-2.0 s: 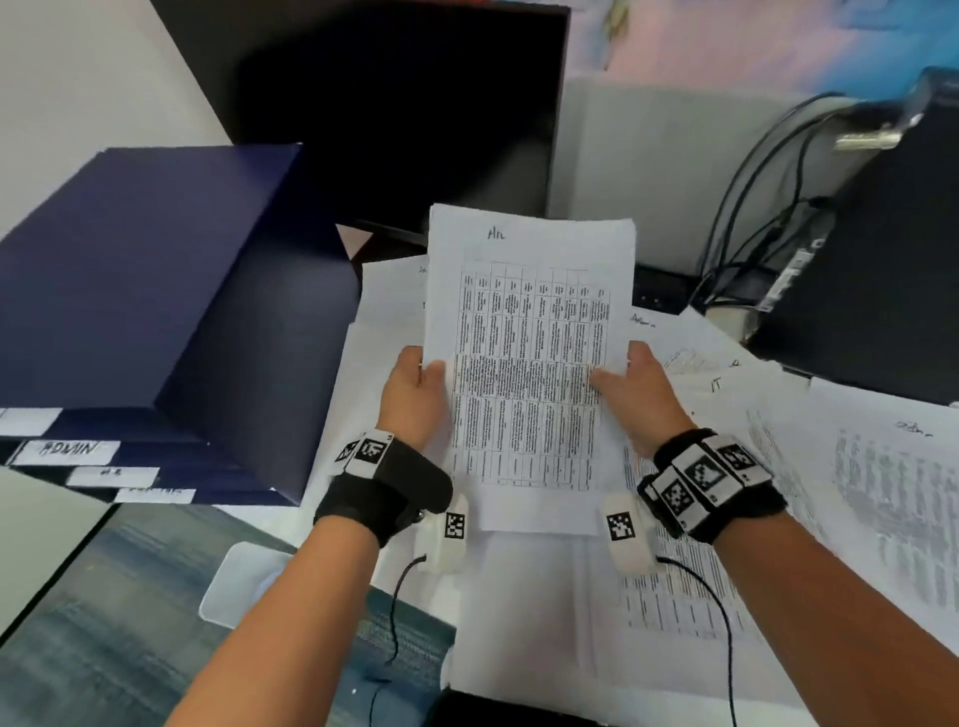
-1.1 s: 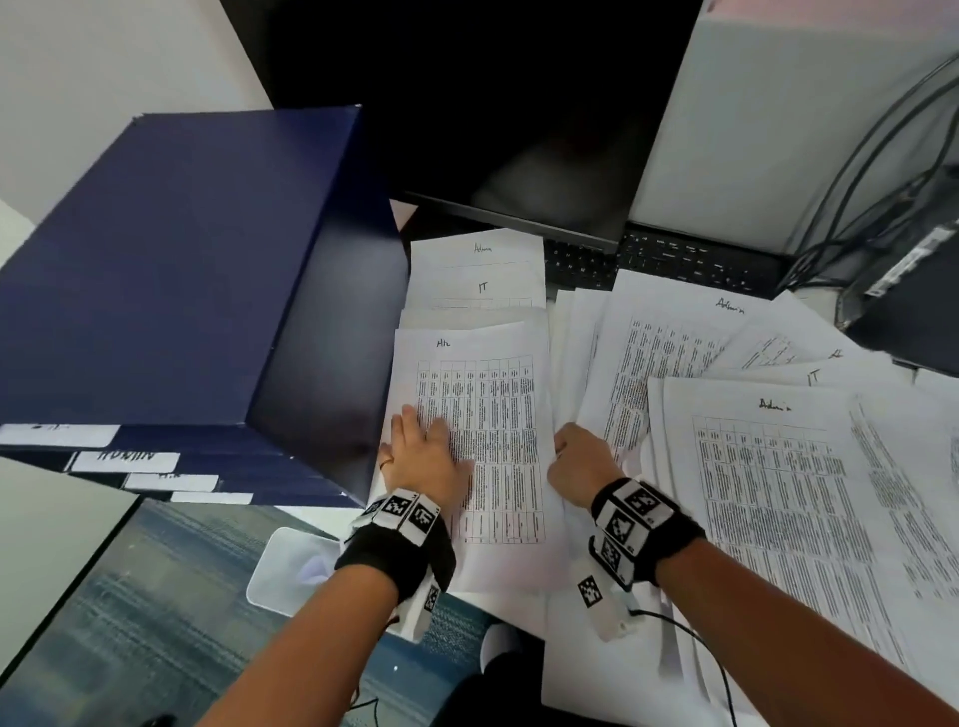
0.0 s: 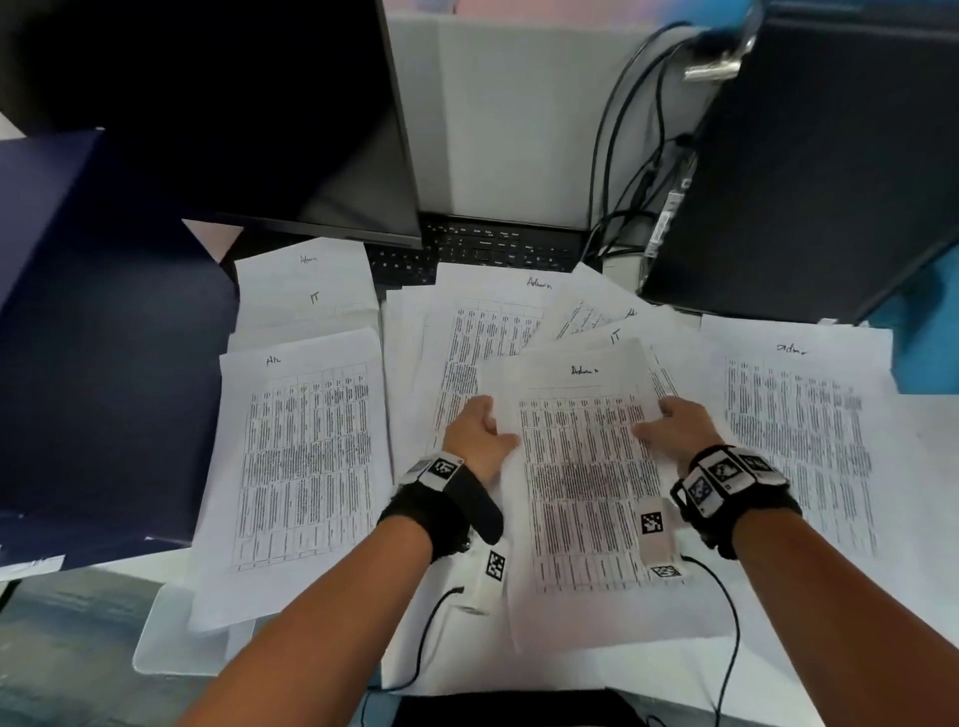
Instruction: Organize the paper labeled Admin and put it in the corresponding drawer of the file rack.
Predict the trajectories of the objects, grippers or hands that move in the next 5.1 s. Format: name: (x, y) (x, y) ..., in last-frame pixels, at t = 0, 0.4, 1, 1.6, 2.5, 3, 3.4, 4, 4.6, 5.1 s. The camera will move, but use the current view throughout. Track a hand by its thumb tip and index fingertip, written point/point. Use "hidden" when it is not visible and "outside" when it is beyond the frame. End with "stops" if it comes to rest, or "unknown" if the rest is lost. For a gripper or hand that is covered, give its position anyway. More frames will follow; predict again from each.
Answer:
printed sheets labeled HR: (300, 468) (300, 468) (300, 468) (300, 468) (300, 468) (266, 443) (274, 436) (253, 489) (268, 491) (302, 491)
printed sheets labeled Admin: (587, 487) (606, 505) (621, 515) (518, 432) (484, 396) (484, 395) (482, 395) (395, 357) (347, 354) (323, 351)
stack of Admin and IT sheets: (307, 291) (307, 291) (307, 291) (307, 291) (307, 291) (307, 291) (302, 291) (257, 314) (243, 296) (280, 298)
left hand: (514, 436)/(507, 415) (548, 479)/(569, 475) (510, 434)/(486, 416) (454, 392)/(429, 385) (371, 386)/(353, 364) (386, 387)/(352, 376) (360, 373)/(352, 369) (264, 366)/(265, 377) (257, 376)/(253, 391) (310, 371)/(309, 386)
right hand: (637, 431)/(642, 416) (648, 430)/(648, 421) (643, 434)/(639, 422) (571, 415)/(574, 408) (551, 392)/(554, 391) (554, 396)/(551, 398) (546, 398)/(551, 393) (469, 348)/(469, 349) (432, 382)/(432, 386) (388, 390)/(380, 385)

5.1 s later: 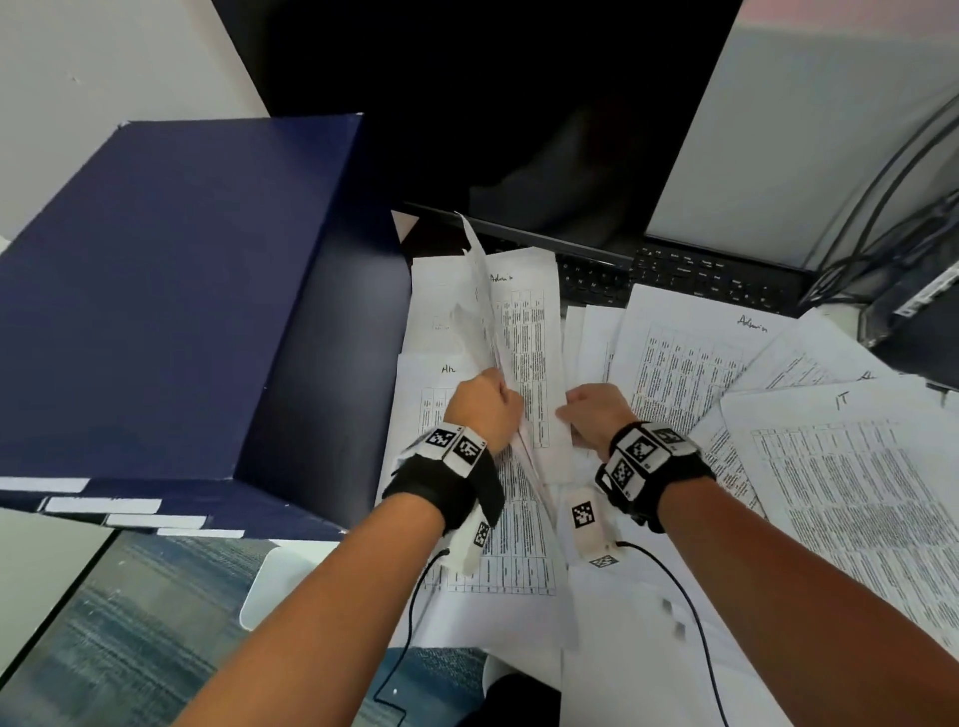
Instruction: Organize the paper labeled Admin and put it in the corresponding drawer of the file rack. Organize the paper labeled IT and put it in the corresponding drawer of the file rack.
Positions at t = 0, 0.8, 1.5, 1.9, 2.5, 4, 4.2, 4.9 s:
printed sheets labeled HR: (479, 510) (454, 477) stops
printed sheets labeled IT: (854, 502) (854, 502) (904, 541) (911, 589) (880, 507) (797, 564) (803, 571) (709, 511)
printed sheets labeled Admin: hidden hidden hidden hidden hidden (678, 422) (695, 424) (769, 464)
left hand: (509, 386)/(504, 400) (622, 435)/(594, 406) (791, 491)/(768, 456) (809, 516)/(831, 518) (742, 434)/(701, 417) (656, 497)/(691, 487) (674, 501)/(705, 500) (596, 440)/(595, 435)
right hand: (567, 415)/(566, 410) (863, 481)/(840, 484) outside outside/(952, 528) (947, 485)/(955, 503) (841, 520)/(858, 529) (831, 516)/(841, 524) (805, 499)/(811, 477)

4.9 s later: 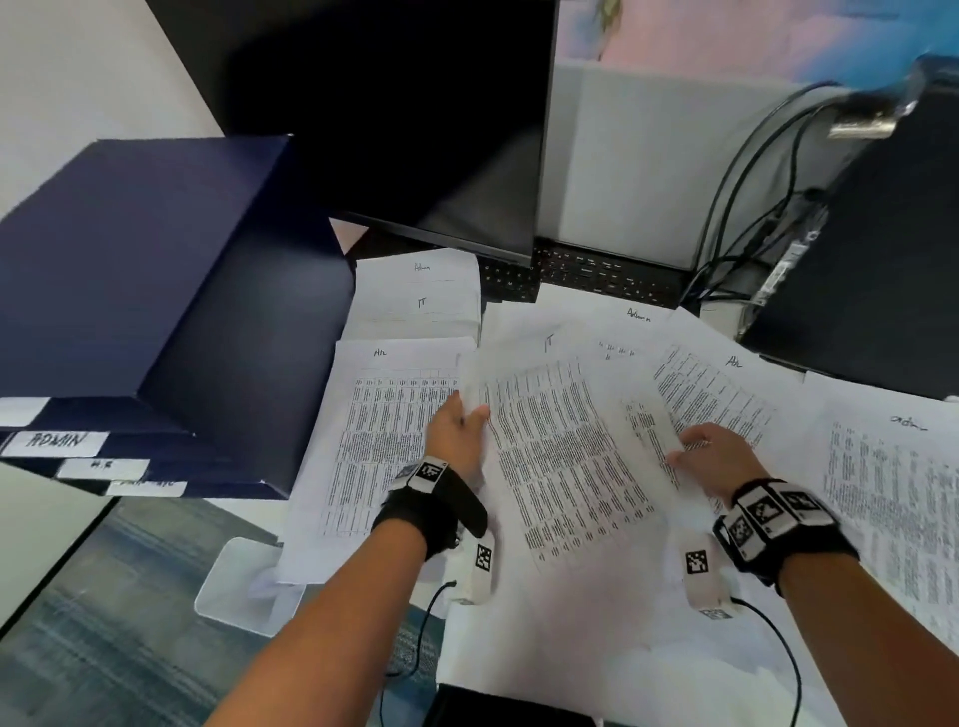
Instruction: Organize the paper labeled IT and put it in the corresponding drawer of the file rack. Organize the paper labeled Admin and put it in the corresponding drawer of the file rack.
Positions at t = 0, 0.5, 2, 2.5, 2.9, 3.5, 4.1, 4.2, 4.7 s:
printed sheets labeled HR: (378, 450) (378, 450) (370, 450) (341, 461) (354, 458) (381, 434) (373, 432) (374, 432) (365, 432)
printed sheets labeled IT: (566, 457) (536, 437) (552, 401) (435, 364) (423, 372) (446, 331) hidden hidden hidden
printed sheets labeled Admin: (652, 435) (630, 571) (630, 571) (630, 571) (630, 571) (603, 499) (587, 414) stops
left hand: (487, 406)/(488, 403) (449, 388)/(453, 380) (384, 376)/(392, 351) (338, 362)/(348, 333) (372, 364)/(381, 339) (447, 406)/(445, 368) (492, 394)/(457, 397) (477, 390)/(459, 394) (420, 373)/(414, 382)
right hand: (670, 459)/(680, 442) (616, 401)/(610, 427) (607, 394)/(620, 403) (500, 368)/(508, 364) (470, 360)/(475, 355) (611, 441)/(695, 417) (644, 367)/(657, 361) (628, 383)/(648, 380) (629, 417)/(636, 422)

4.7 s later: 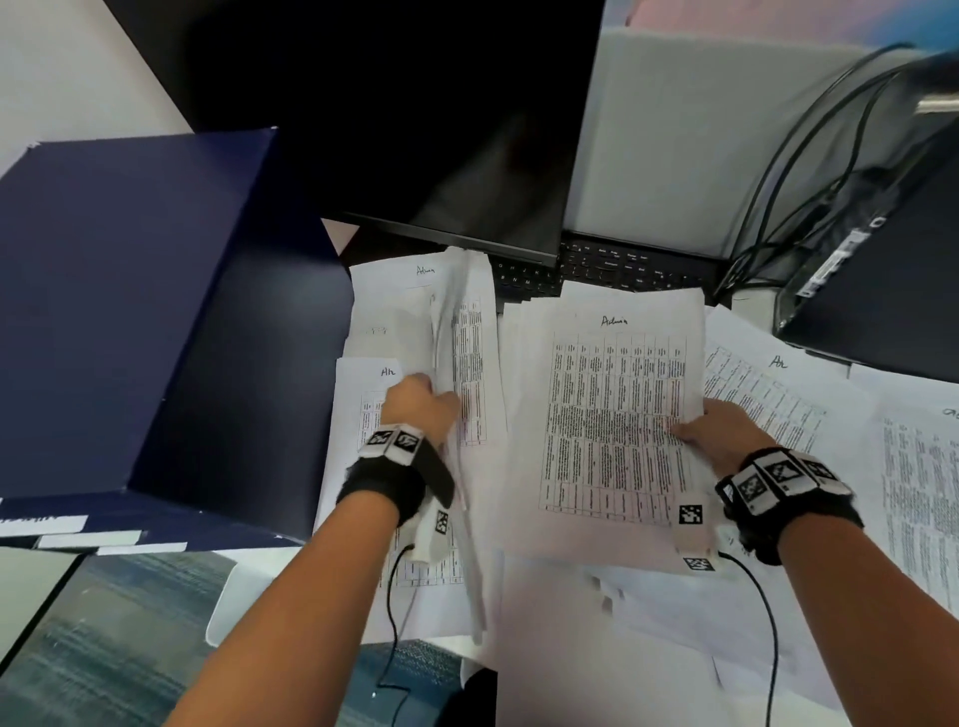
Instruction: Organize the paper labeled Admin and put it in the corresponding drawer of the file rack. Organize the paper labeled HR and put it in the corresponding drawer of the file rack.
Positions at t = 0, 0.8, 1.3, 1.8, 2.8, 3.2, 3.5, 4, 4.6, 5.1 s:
printed sheets labeled HR: (387, 465) (366, 487) (369, 483) (390, 496) (406, 483) stops
printed sheets labeled Admin: (617, 427) (453, 372) (452, 375) (441, 373) hidden hidden hidden hidden hidden hidden
printed sheets labeled HR: (764, 405) (764, 405) (764, 405) (764, 405) (789, 470) (767, 509) (790, 528) (702, 524) (678, 529) (676, 525)
stack of Admin and IT sheets: (420, 300) (343, 293) (340, 284) (366, 302) (424, 302) stops
left hand: (443, 395)/(437, 406) (379, 388)/(366, 409) (375, 384)/(362, 403) (399, 385)/(393, 397) (642, 468)/(617, 444) (604, 441)/(586, 437) (601, 424)/(585, 437) (531, 422)/(513, 381) (518, 419)/(526, 393) (550, 452)/(561, 425)
right hand: (672, 427)/(678, 431) (511, 351)/(519, 353) (537, 414)/(535, 421) (493, 399)/(497, 412) (794, 483)/(820, 485) (803, 484)/(788, 484) (771, 475)/(781, 478) (707, 459)/(696, 448) (703, 463)/(697, 447) (704, 461)/(691, 455)

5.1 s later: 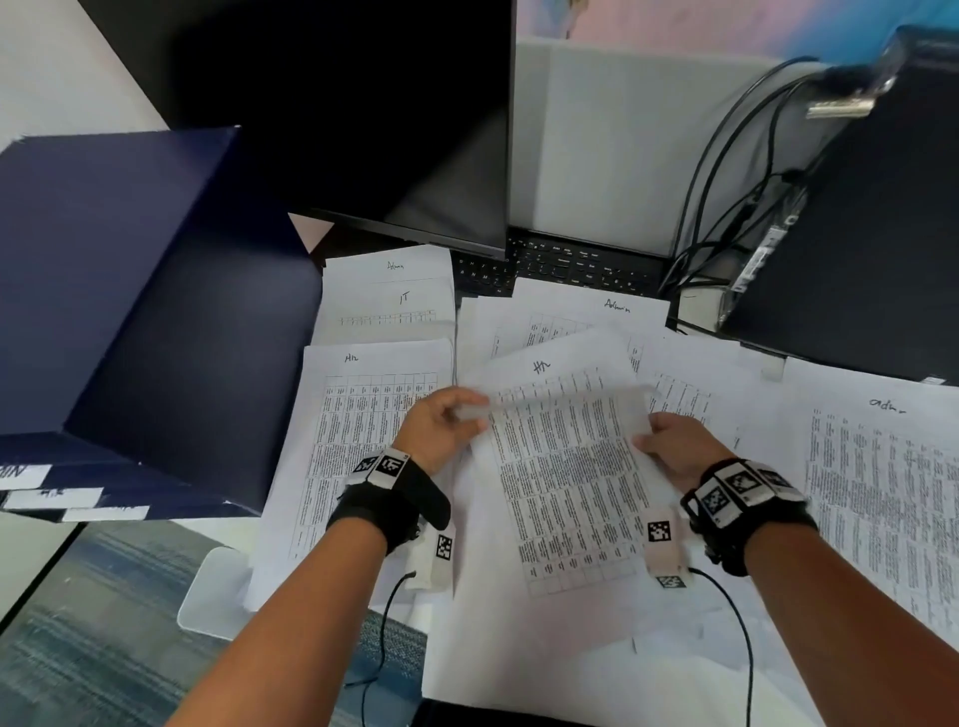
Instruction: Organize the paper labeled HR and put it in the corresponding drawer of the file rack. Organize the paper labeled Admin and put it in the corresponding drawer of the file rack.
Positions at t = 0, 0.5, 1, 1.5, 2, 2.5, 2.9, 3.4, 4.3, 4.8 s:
printed sheets labeled HR: (569, 483) (449, 429) (358, 457) (346, 460) (346, 460) (346, 460) (346, 460) (330, 452) (335, 448) (326, 450)
printed sheets labeled Admin: (584, 318) (584, 318) (584, 318) (584, 318) (593, 416) (572, 485) (559, 427) (560, 421) (557, 422) (499, 375)
stack of Admin and IT sheets: (388, 295) (388, 295) (388, 295) (388, 295) (388, 295) (388, 295) (388, 295) (388, 295) (385, 298) (339, 295)
left hand: (486, 430)/(495, 404) (383, 434)/(377, 390) (319, 479)/(326, 457) (352, 501)/(350, 446) (394, 468)/(373, 427) (497, 455)/(478, 432) (453, 432)/(410, 398) (391, 409)/(377, 353) (408, 399)/(412, 377) (340, 386)/(348, 374)
right hand: (637, 444)/(625, 438) (542, 407)/(530, 399) (457, 426)/(458, 423) (546, 423)/(546, 415) (648, 447)/(657, 447) (628, 465)/(653, 457) (626, 423)/(621, 432) (634, 407)/(629, 405) (620, 419)/(623, 418) (568, 362)/(560, 364)

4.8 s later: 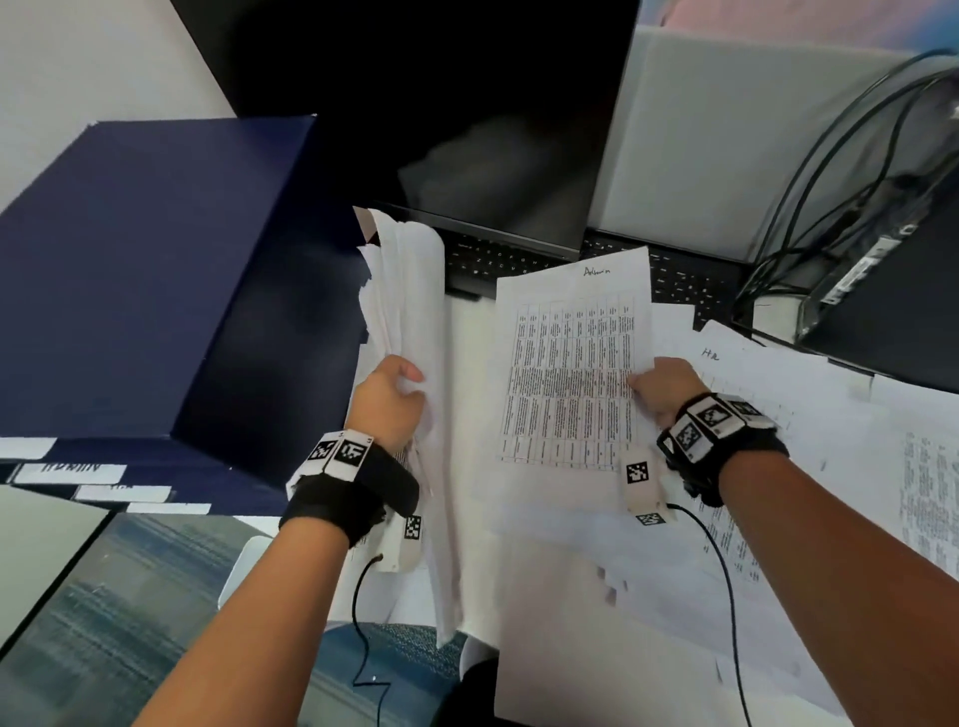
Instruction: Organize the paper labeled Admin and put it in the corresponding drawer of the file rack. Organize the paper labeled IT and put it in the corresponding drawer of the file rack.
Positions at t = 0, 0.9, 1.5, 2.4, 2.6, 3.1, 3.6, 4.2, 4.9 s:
printed sheets labeled HR: (405, 457) (377, 444) (412, 449) (427, 464) stops
printed sheets labeled Admin: (569, 382) (471, 358) hidden hidden hidden hidden hidden hidden hidden
printed sheets labeled IT: (674, 330) (674, 330) (674, 330) (721, 501) (727, 496) (745, 482) (796, 515) (776, 474) (741, 505)
stack of Admin and IT sheets: (405, 292) (386, 276) (442, 297) (455, 293) stops
left hand: (412, 389)/(419, 377) (396, 375)/(398, 365) (503, 405)/(499, 386) (562, 435)/(540, 422) (554, 431)/(547, 426) (532, 409)/(539, 394) (552, 389)/(547, 387) (556, 379)/(549, 399) (583, 436)/(562, 427)
right hand: (644, 372)/(632, 373) (524, 376)/(526, 379) (609, 389)/(597, 396) (757, 476)/(742, 487) (716, 459)/(723, 459) (710, 449)/(696, 450) (731, 482)/(742, 480) (714, 446)/(726, 443) (716, 482)/(720, 451)

